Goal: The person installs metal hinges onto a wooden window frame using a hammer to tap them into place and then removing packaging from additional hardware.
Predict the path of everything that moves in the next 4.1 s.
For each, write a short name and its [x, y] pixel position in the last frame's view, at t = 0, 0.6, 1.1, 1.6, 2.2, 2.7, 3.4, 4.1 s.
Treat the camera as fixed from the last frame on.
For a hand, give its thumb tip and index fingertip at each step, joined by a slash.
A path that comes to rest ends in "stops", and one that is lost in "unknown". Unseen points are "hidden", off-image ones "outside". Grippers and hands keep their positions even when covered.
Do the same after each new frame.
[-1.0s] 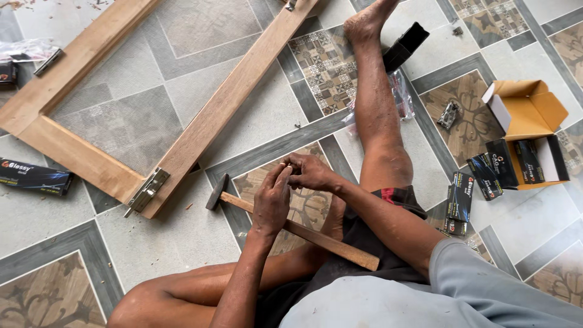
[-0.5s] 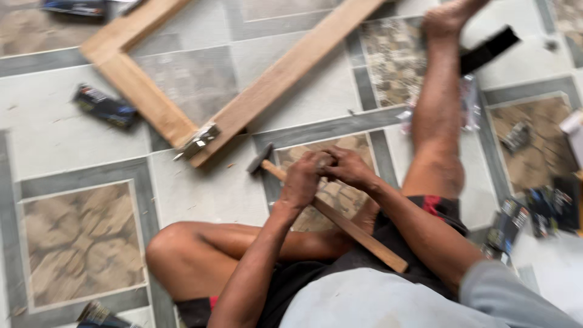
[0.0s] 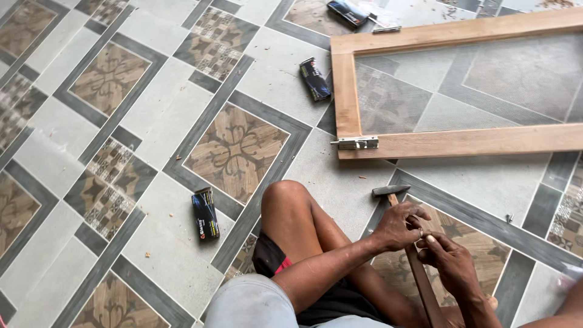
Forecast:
wooden-handled hammer: [414, 262] [414, 262] [422, 249] [411, 182] [402, 168] [403, 162] [447, 113] [399, 154]
small metal nail: [421, 234] [388, 181] [365, 142] [363, 142] hidden hidden hidden hidden
left hand: [424, 233]/[426, 220] [384, 178]/[383, 168] [363, 143]/[365, 137] [361, 142]/[366, 131] [362, 141]/[367, 126] [359, 143]/[366, 126] [358, 165]/[338, 123] [358, 162]/[339, 121]
right hand: [429, 238]/[423, 233] [415, 264]/[415, 255] [424, 305]/[426, 278] [416, 253]/[427, 222] [410, 231]/[413, 197] [412, 226]/[417, 193] [428, 193]/[450, 165] [400, 208]/[411, 178]

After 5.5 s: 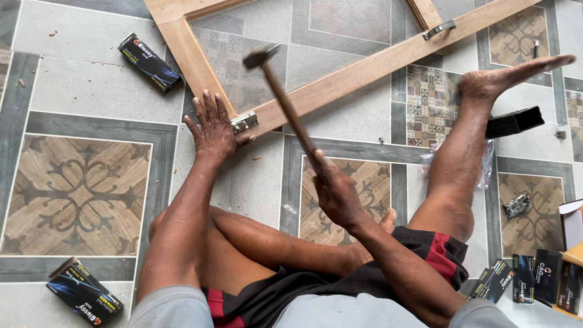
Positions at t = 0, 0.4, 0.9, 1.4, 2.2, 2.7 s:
wooden-handled hammer: [293, 120] [293, 132] [317, 131] [346, 219] [347, 236] [339, 245]
left hand: [256, 138]/[216, 94] [252, 137]/[216, 93] [249, 136]/[222, 92] [242, 126]/[244, 99] [245, 105]/[244, 84] [240, 164]/[236, 148]
right hand: [316, 180]/[322, 157] [317, 183]/[320, 160] [335, 191]/[342, 156] [367, 261]/[360, 224] [356, 276]/[362, 241] [367, 145]/[359, 128]

